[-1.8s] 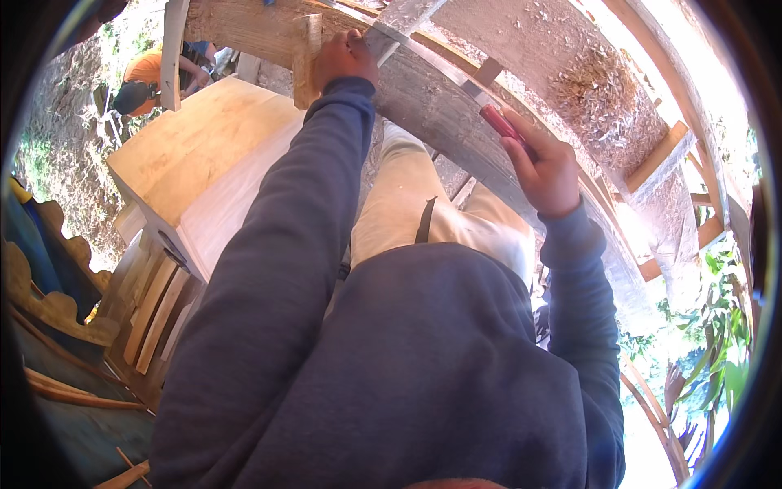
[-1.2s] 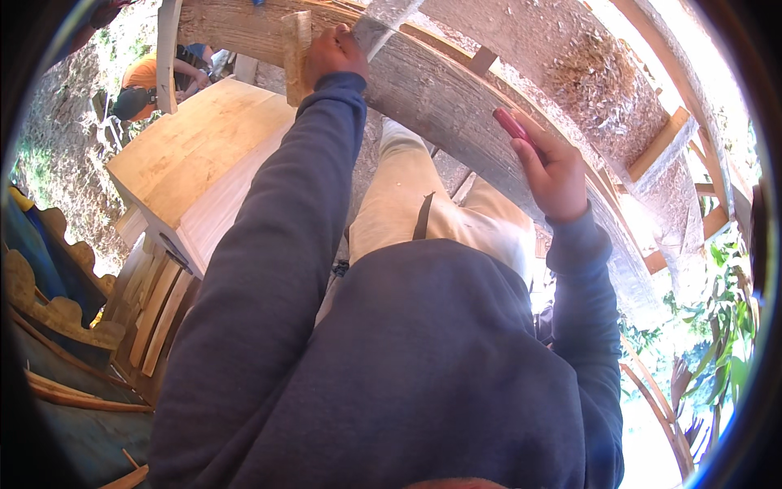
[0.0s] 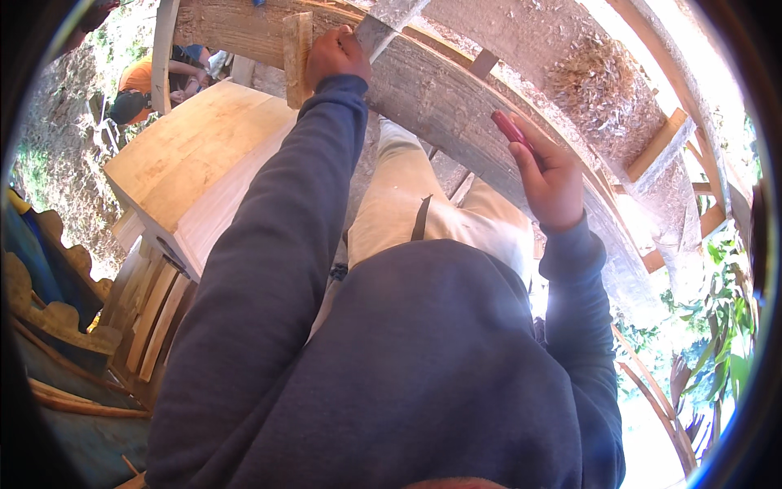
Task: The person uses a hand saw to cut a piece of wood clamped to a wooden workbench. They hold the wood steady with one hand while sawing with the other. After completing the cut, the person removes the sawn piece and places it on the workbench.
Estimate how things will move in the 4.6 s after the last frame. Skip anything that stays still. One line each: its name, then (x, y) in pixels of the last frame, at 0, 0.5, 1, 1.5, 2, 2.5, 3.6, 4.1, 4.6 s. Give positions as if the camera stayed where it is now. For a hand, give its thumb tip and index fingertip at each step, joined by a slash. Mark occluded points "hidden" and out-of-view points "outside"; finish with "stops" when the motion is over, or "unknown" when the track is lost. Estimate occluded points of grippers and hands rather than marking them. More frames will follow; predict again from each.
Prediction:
red-handled hand saw: (478, 99) (468, 99) (495, 127) (483, 127) (443, 67) (419, 58) (507, 140) (494, 170) (421, 60)
long curved wooden strip: (393, 13) (380, 16) (386, 15) (394, 12) (397, 13) (401, 12) (414, 6) (427, 1) (412, 4)
right hand: (514, 146)/(515, 118) (503, 149)/(504, 120) (536, 184)/(538, 155) (534, 208)/(535, 174) (480, 114)/(479, 83) (458, 100)/(457, 72) (557, 226)/(559, 197) (566, 281)/(566, 242) (460, 112)/(459, 81)

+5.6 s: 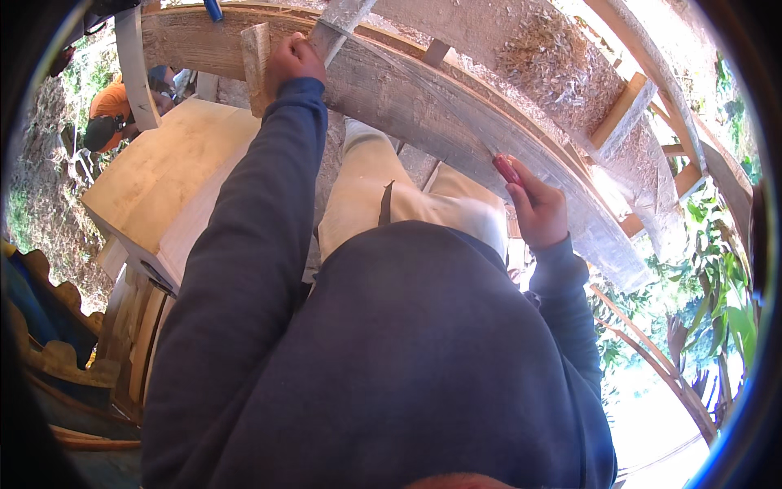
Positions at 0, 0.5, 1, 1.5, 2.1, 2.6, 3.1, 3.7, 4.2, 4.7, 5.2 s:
red-handled hand saw: (464, 122) (536, 172) (459, 120) (429, 73) (425, 72) (434, 78) (474, 100) (363, 27) (464, 61) (383, 26) (461, 69)
long curved wooden strip: (345, 15) (359, 4) (364, 2) outside outside outside outside outside outside outside outside
left hand: (297, 34)/(300, 41) (323, 31)/(311, 42) (355, 50)/(327, 44) (358, 61)/(333, 50) (351, 41)/(319, 42) (353, 41)/(325, 47) (357, 41)/(329, 40) (357, 40)/(337, 41) (367, 49)/(338, 39) (365, 47)/(344, 40) (362, 51)/(341, 45)
right hand: (511, 187)/(512, 159) (576, 264)/(578, 224) (503, 186)/(501, 151) (481, 133)/(473, 106) (473, 125)/(471, 98) (475, 130)/(472, 103) (518, 176)/(519, 148) (398, 56)/(393, 34) (527, 187)/(539, 146) (420, 69)/(428, 43) (509, 146)/(514, 116)

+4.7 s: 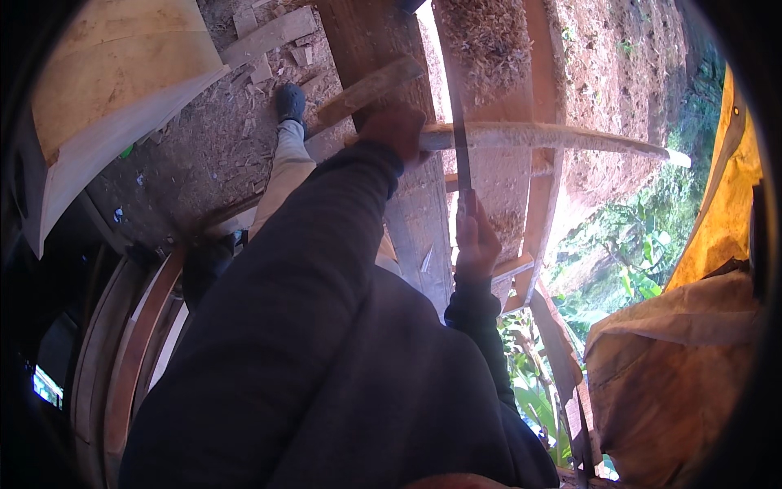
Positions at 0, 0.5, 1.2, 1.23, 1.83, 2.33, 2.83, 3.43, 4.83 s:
red-handled hand saw: (463, 165) (456, 209) (508, 176) (507, 171) (498, 133) (494, 146) (462, 205) (455, 230) (469, 176)
long curved wooden strip: (547, 136) (553, 136) (557, 136) (557, 136) (564, 131) (562, 129) (557, 136) (538, 125) (556, 136)
left hand: (426, 150)/(415, 126) (420, 148)/(409, 125) (426, 154)/(419, 127) (426, 154)/(419, 128) (430, 155)/(426, 127) (429, 148)/(423, 120) (422, 142)/(407, 117) (418, 135)/(399, 110) (424, 141)/(410, 115)
right hand: (467, 218)/(472, 198) (459, 272)/(463, 253) (554, 240)/(552, 208) (557, 231)/(554, 199) (575, 154)/(558, 130) (551, 157)/(539, 139) (460, 282)/(459, 280) (452, 297)/(450, 298) (469, 252)/(468, 247)

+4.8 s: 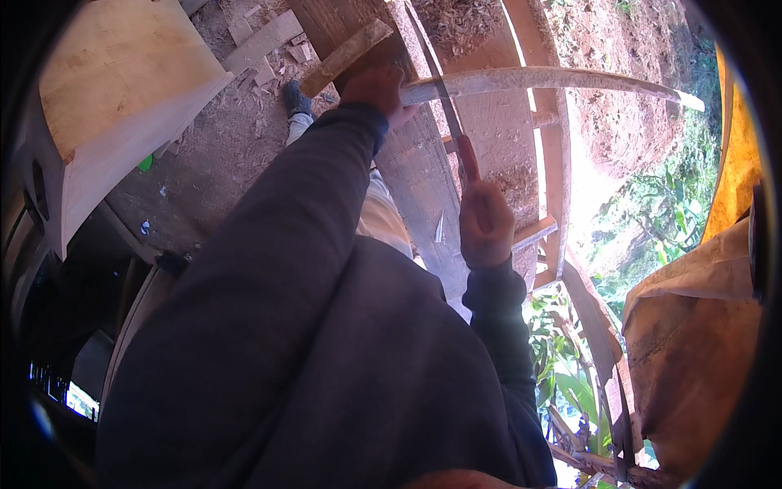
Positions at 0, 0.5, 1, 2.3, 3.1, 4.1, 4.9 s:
red-handled hand saw: (455, 120) (437, 68) (432, 59) (488, 159) (426, 42) (478, 174) (462, 160)
right hand: (469, 202)/(466, 195) (460, 121)/(457, 110) (440, 121)/(440, 97) (511, 240)/(511, 235) (436, 79)/(434, 72) (492, 255)/(487, 253) (478, 253)/(475, 248)

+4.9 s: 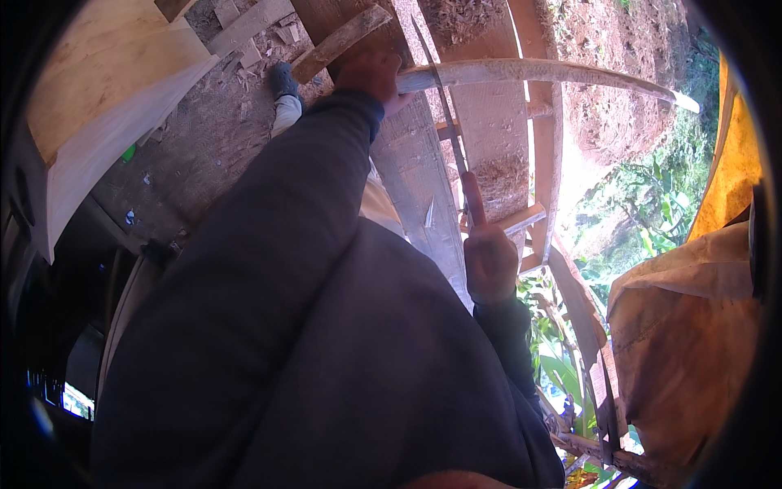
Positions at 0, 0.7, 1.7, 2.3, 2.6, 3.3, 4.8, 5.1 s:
red-handled hand saw: (458, 149) (454, 121) (447, 99) (438, 63) (468, 176) (467, 171) (444, 98) (452, 154)
left hand: (408, 90)/(390, 72) (404, 88)/(389, 63) (403, 88)/(386, 65) (407, 88)/(390, 63) (404, 89)/(387, 63) (401, 82)/(386, 62) stops
right hand: (472, 242)/(469, 237) (466, 199)/(462, 196) (460, 175)/(457, 172) (446, 134)/(444, 130) (473, 260)/(472, 260) (472, 245)/(469, 248) (450, 172)/(447, 167) (456, 236)/(454, 233)

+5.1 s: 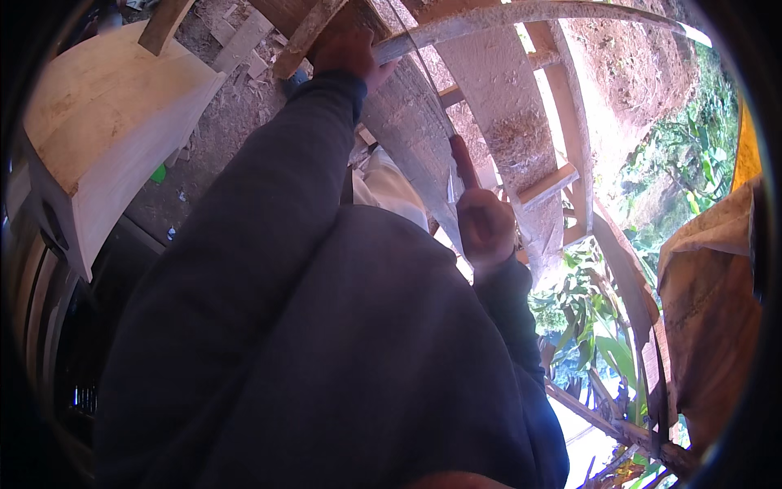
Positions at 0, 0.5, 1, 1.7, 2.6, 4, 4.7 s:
red-handled hand saw: (445, 116) (421, 41) (438, 102) (504, 137) (464, 143) (472, 135) (424, 63)
long curved wooden strip: (538, 11) (445, 23) (382, 37) (369, 31) (382, 45) (537, 14) (530, 19)
left hand: (389, 58)/(364, 37) (390, 57)/(363, 37) (378, 55)/(350, 38) (373, 48)/(343, 31) (386, 58)/(356, 42) (395, 65)/(378, 43) (393, 63)/(376, 40)
right hand: (466, 204)/(461, 201) (439, 113)/(435, 105) (451, 176)/(446, 168) (499, 205)/(500, 201) (479, 230)/(475, 224) (500, 234)/(495, 228) (454, 142)/(450, 139)

